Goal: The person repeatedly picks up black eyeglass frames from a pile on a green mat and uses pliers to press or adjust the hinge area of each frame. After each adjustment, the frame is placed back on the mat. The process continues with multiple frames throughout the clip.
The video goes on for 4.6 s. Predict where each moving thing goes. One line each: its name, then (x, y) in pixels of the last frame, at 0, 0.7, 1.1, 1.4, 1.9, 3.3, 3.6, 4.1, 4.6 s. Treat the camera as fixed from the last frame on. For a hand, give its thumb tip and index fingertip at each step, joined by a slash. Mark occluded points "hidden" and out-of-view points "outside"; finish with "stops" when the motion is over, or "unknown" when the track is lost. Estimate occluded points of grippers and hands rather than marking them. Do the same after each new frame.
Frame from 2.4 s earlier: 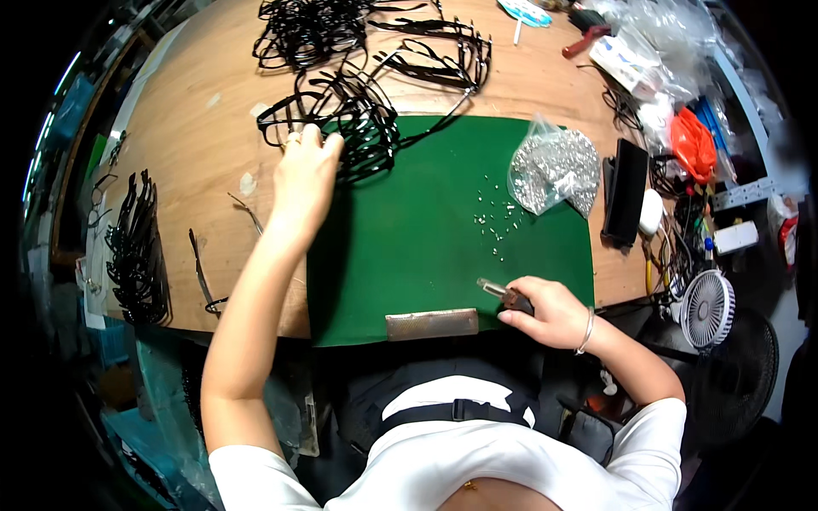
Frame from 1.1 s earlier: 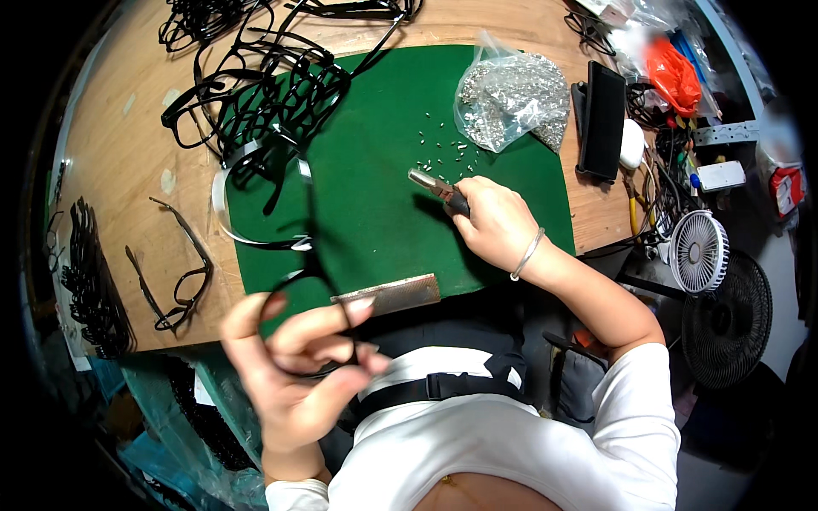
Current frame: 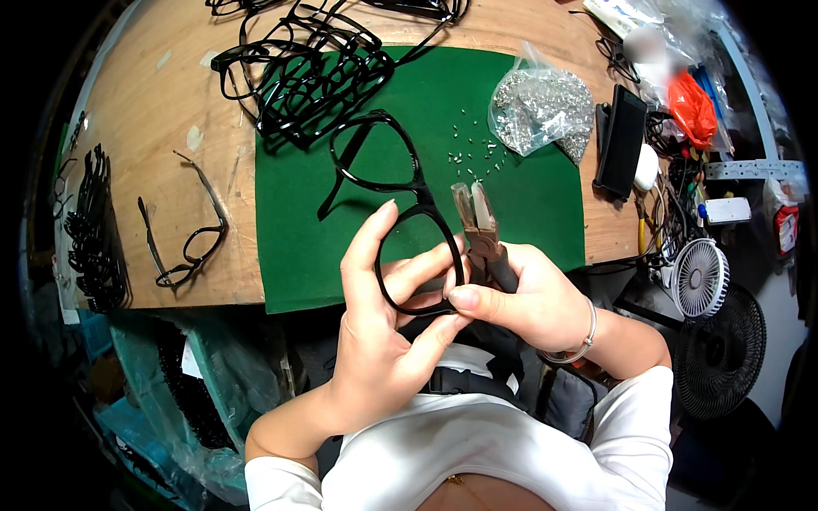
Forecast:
metal pliers with dark handles: (484, 248) (473, 331) (466, 320) (476, 254) (489, 184) (479, 190) (493, 213) (463, 221) (460, 232)
black eyeglass frame: (422, 197) (385, 209) (404, 209) (391, 196) (403, 253) (418, 283) (418, 279) (431, 284) (432, 336)
left hand: (461, 314)/(385, 208) (428, 339)/(346, 221) (436, 330)/(354, 219) (424, 312)/(353, 210) (419, 345)/(356, 256) (429, 324)/(412, 271) (433, 319)/(410, 262) (446, 327)/(426, 261) (441, 353)/(429, 282)
right hand: (460, 293)/(451, 293) (463, 366)/(465, 349) (455, 346)/(479, 324) (473, 275)/(471, 236) (491, 208)/(495, 195) (485, 213)/(490, 200) (473, 238)/(477, 225) (437, 245)/(439, 257) (438, 269)/(439, 279)

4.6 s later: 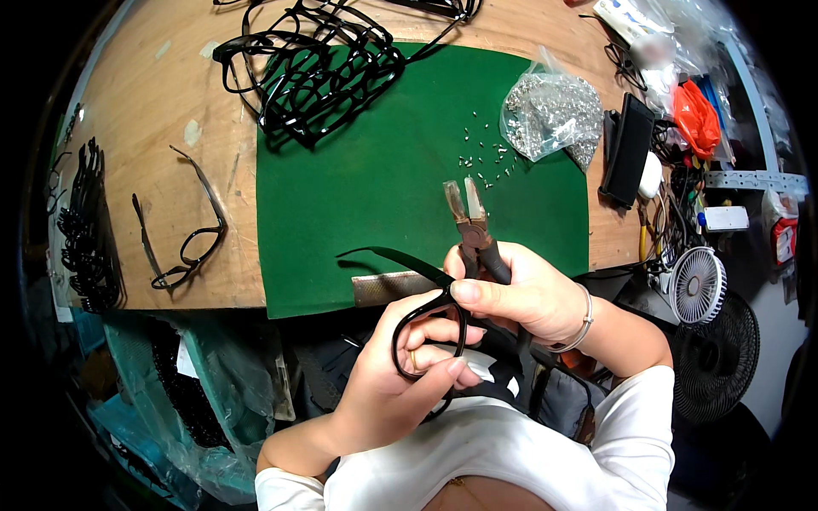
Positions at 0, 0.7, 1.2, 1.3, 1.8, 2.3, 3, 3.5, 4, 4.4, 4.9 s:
metal pliers with dark handles: (478, 244) (501, 325) (491, 316) (488, 312) (472, 265) (464, 244) (524, 239) (481, 207) (507, 262) (496, 253) (482, 336)
black eyeglass frame: (450, 351) (432, 372) (445, 374) (446, 371) (375, 322) (188, 248) stops
black eyeglass frame: hidden hidden hidden hidden hidden hidden (343, 25) (364, 220) (386, 210) (426, 196) (423, 210)
left hand: (454, 365)/(442, 293) (426, 387)/(432, 320) (441, 382)/(446, 320) (444, 378)/(447, 316) (373, 350)/(358, 282) (194, 233)/(187, 222) (274, 28)/(294, 38) (407, 325)/(312, 225) (457, 301)/(373, 235) (467, 322)/(387, 210) (444, 343)/(377, 214)
right hand: (457, 284)/(455, 291) (492, 360)/(492, 349) (484, 338)/(498, 312) (485, 334)/(498, 310) (472, 279)/(477, 256) (464, 268)/(472, 247) (519, 256)/(522, 241) (493, 219)/(497, 209) (466, 287)/(468, 276) (471, 298)/(466, 297) (475, 368)/(476, 343)

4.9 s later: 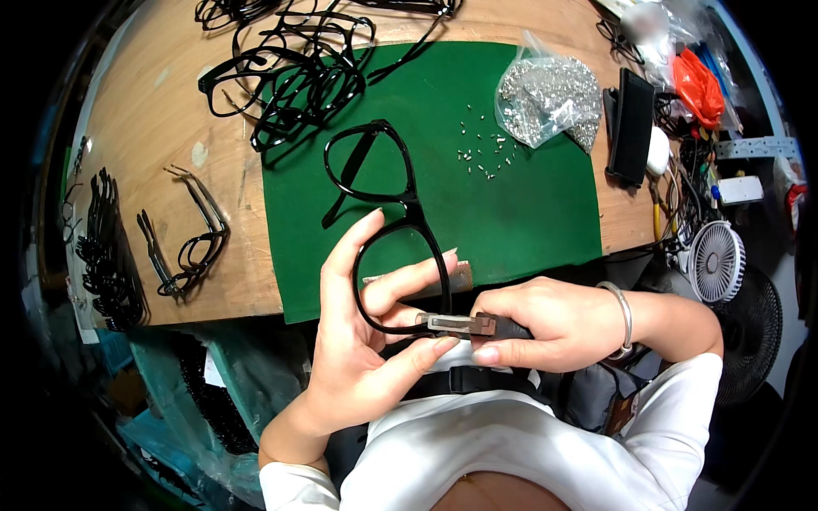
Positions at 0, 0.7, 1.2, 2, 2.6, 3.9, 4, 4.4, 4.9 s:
metal pliers with dark handles: (487, 327) (481, 199) (490, 181) (487, 217) (485, 225) (489, 303) (493, 300) (471, 235) (487, 233)
black eyeglass frame: (413, 208) (402, 201) (414, 274) (459, 290) (457, 331) (448, 363) (450, 360) (426, 357) (198, 250)
left hand: (445, 336)/(370, 216) (439, 311)/(369, 210) (438, 351)/(389, 263) (471, 321)/(446, 263) (464, 341)/(451, 272) (445, 365)/(447, 309) (447, 362)/(449, 305) (416, 358)/(414, 293) (211, 241)/(199, 224)
right hand: (479, 360)/(483, 335) (485, 224)/(493, 183) (491, 197)/(498, 187) (455, 251)/(462, 257) (460, 263)/(462, 272) (478, 328)/(491, 298) (485, 327)/(491, 297) (471, 258)/(479, 238) (479, 258)/(485, 238)

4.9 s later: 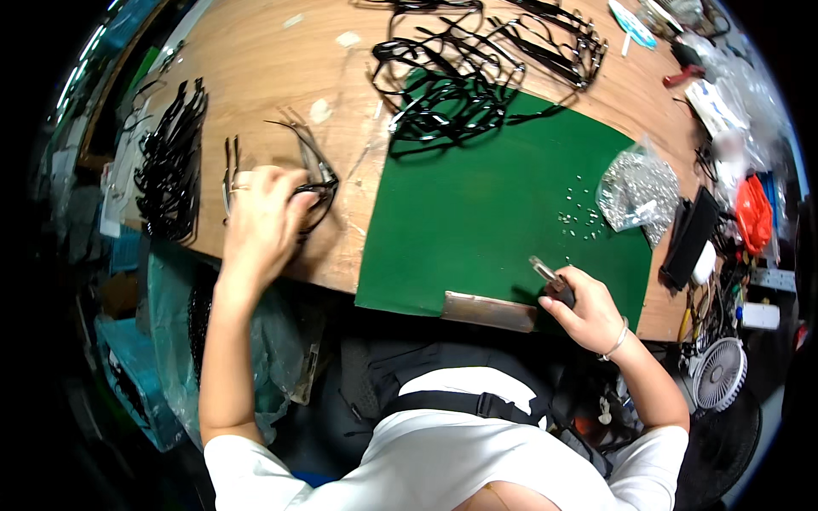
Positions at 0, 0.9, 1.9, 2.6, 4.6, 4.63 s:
metal pliers with dark handles: (557, 285) (563, 297) (486, 170) (566, 253) (578, 310) (578, 310)
black eyeglass frame: hidden (461, 82) outside (521, 259) (532, 242) (532, 242)
left hand: (305, 195)/(298, 173) (442, 61)/(436, 84) (326, 149)/outside (514, 350)/(502, 252) (538, 351)/(501, 244) (538, 351)/(500, 245)
right hand: (545, 303)/(553, 289) (553, 312)/(559, 297) (492, 194)/(495, 158) (568, 270)/(577, 258) (552, 329)/(541, 324) (552, 329)/(541, 324)

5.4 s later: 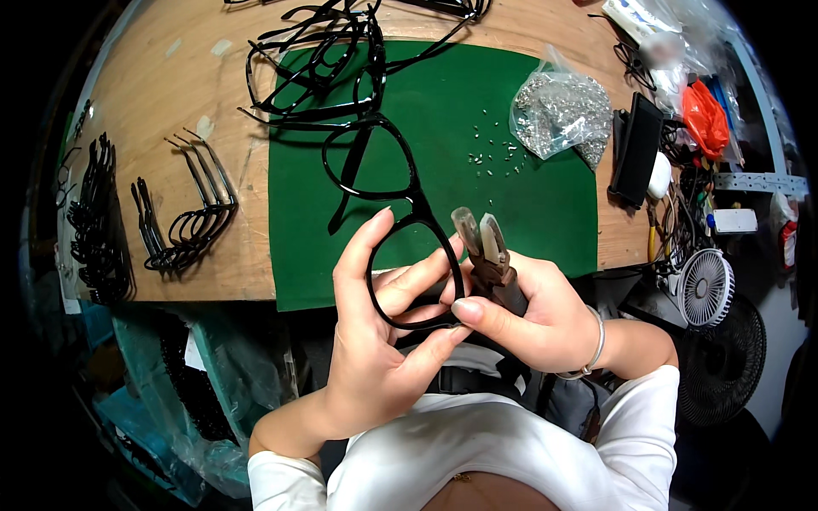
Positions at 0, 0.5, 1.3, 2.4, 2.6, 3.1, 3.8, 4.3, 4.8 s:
metal pliers with dark handles: (495, 273) (483, 340) (493, 291) (492, 228) (486, 227) (502, 315) (503, 294) (488, 231) (485, 236)
black eyeglass frame: (419, 204) (406, 221) (391, 231) (452, 295) (454, 332) (441, 361) (446, 362) (269, 210) (185, 230)
left hand: (458, 330)/(381, 214) (431, 356)/(357, 226) (426, 331)/(358, 228) (460, 326)/(438, 268) (455, 341)/(444, 271) (437, 370)/(446, 307) (443, 365)/(449, 299) (284, 233)/(272, 184) (198, 229)/(185, 203)
right hand: (462, 302)/(459, 295) (473, 374)/(474, 357) (480, 319)/(485, 303) (452, 257)/(456, 263) (456, 260)/(460, 272) (492, 347)/(488, 328) (502, 326)/(518, 329) (476, 256)/(483, 240) (477, 260)/(481, 241)

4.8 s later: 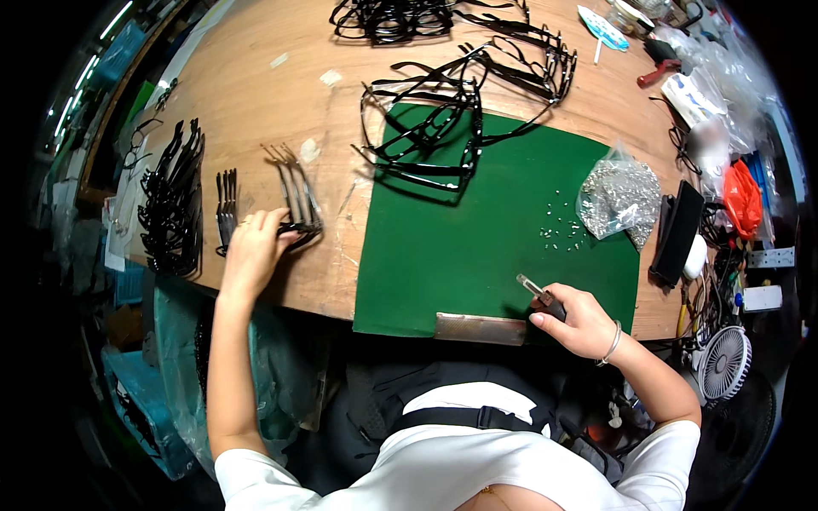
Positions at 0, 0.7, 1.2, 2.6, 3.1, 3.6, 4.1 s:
metal pliers with dark handles: (544, 299) (567, 292) (591, 270) (511, 363) (692, 257) (546, 248) (555, 320)
black eyeglass frame: hidden (464, 43) (514, 283) (541, 317) (513, 345) (475, 299) (480, 264)
left hand: (290, 237)/(282, 210) (443, 58)/(447, 72) (476, 337)/(492, 309) (497, 379)/(501, 364) (471, 361)/(478, 344) (483, 380)/(431, 294) (515, 346)/(466, 277)
right hand: (535, 318)/(540, 303) (558, 308)/(564, 291) (585, 288)/(591, 254) (526, 364)/(510, 325) (666, 266)/(657, 256) (546, 265)/(555, 254) (521, 339)/(528, 329)

